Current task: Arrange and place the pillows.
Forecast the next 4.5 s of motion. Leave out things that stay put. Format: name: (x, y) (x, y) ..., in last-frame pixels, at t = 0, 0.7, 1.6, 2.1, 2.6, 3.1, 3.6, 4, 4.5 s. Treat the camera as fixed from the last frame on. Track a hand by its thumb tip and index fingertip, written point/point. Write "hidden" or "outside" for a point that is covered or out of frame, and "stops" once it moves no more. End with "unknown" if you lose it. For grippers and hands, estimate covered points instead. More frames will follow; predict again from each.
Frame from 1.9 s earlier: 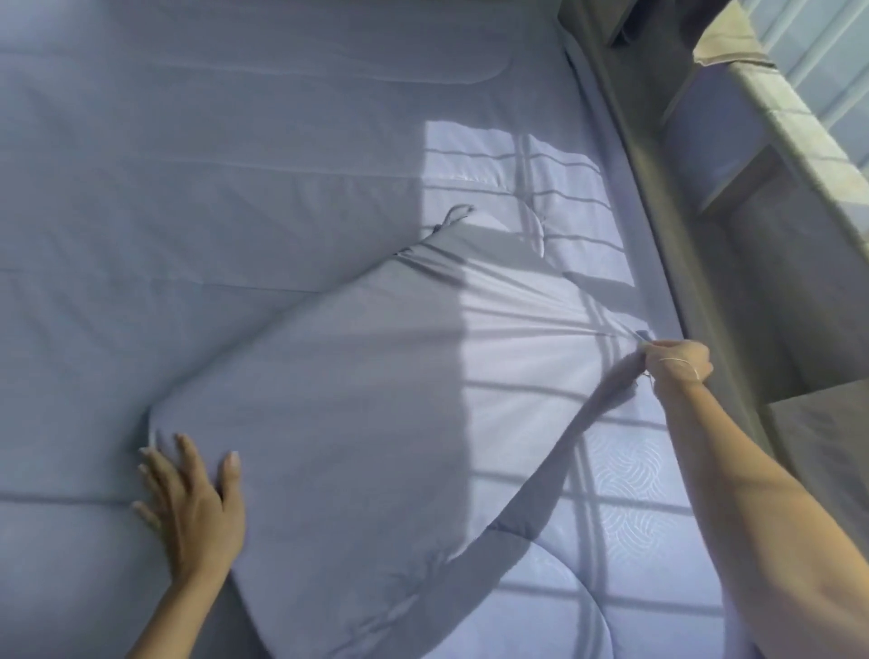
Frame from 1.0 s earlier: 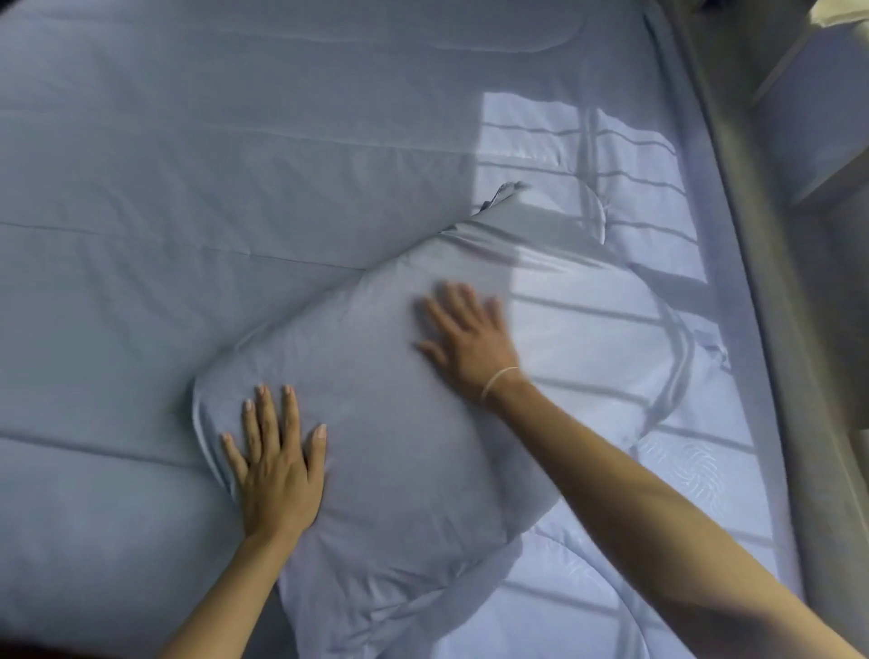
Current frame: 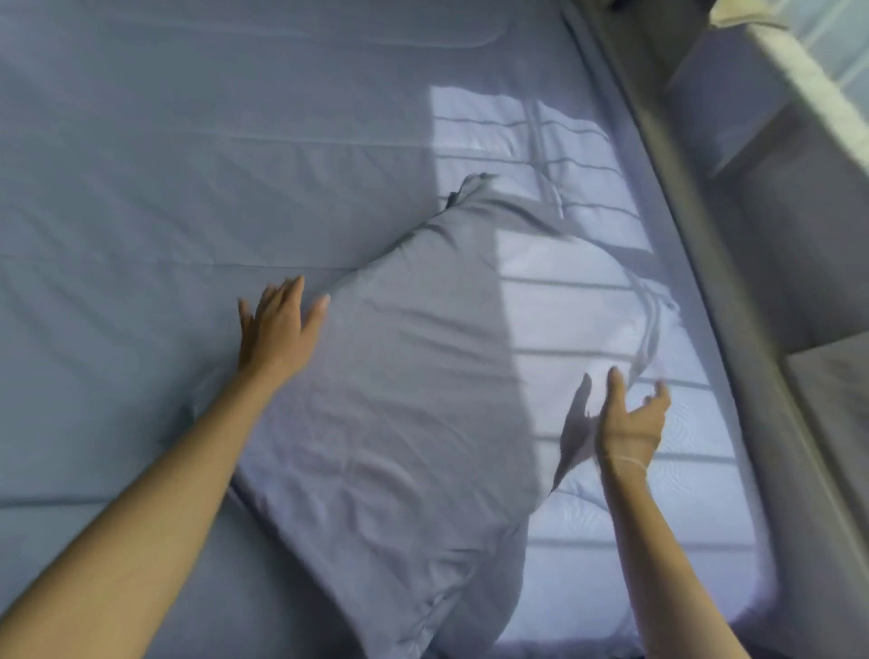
lavender-gray pillow: (428, 387) (430, 397) outside outside outside outside outside outside outside
left hand: (320, 302)/(296, 283) (385, 295)/(367, 292) (747, 422)/(658, 383) (733, 375)/(677, 371) (846, 270)/(791, 251) (684, 334)/(664, 319) (721, 396)/(703, 364) (722, 471)/(692, 419) (758, 477)/(748, 409)
right hand: (613, 369)/(654, 383) (519, 399)/(550, 389) outside outside outside (854, 425)/outside (811, 549)/(794, 492) outside outside

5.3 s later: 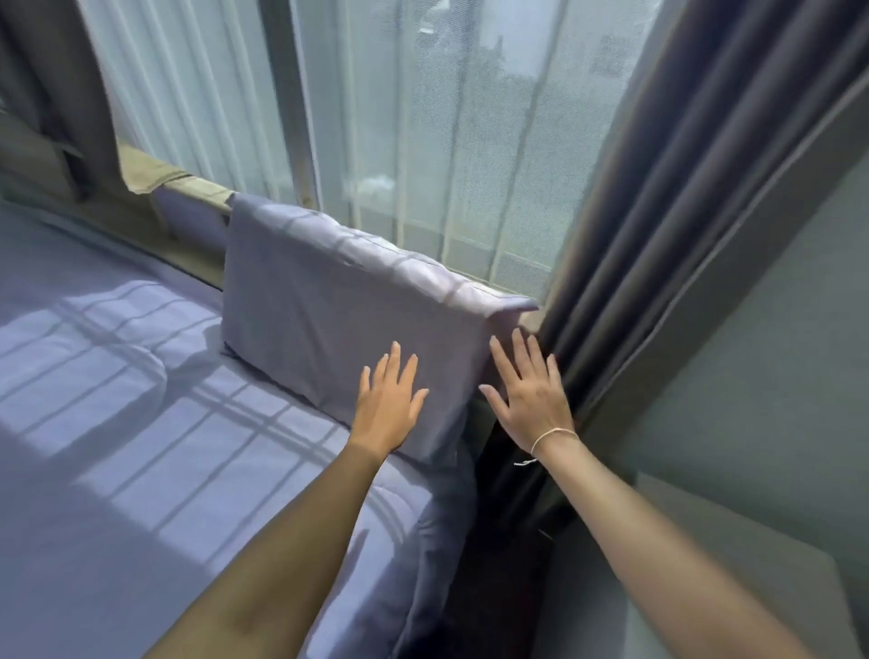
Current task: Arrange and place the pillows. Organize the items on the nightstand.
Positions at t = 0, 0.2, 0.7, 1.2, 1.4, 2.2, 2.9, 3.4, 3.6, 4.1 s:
small white picture frame: hidden hidden outside outside outside outside outside outside outside (746, 625)
left hand: (422, 391)/(411, 358) (477, 442)/(472, 413) (669, 624)/(663, 583) outside outside outside outside outside (741, 620)/(727, 633) outside/(784, 592)
right hand: (486, 389)/(498, 348) (542, 462)/(554, 420) outside outside outside outside outside outside outside outside

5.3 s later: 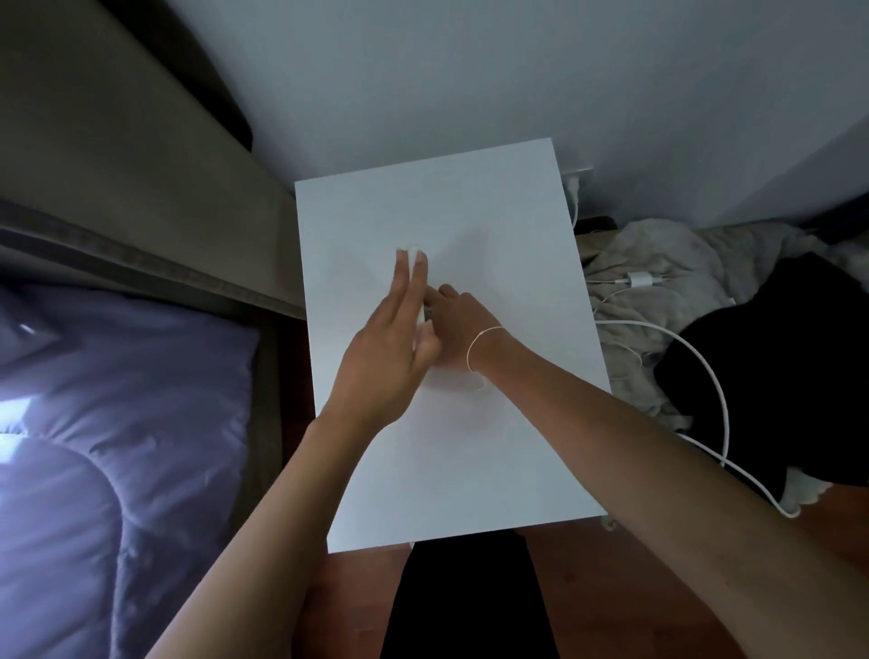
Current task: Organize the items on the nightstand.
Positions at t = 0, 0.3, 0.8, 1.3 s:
small white picture frame: (421, 312) (422, 313) (413, 315) (422, 282)
left hand: (435, 322)/(425, 250) (437, 317)/(421, 248) (366, 302)/(379, 251) (354, 315)/(381, 272)
right hand: (415, 338)/(415, 318) (421, 340)/(417, 316) (418, 395)/(434, 381) (467, 310)/(465, 300)

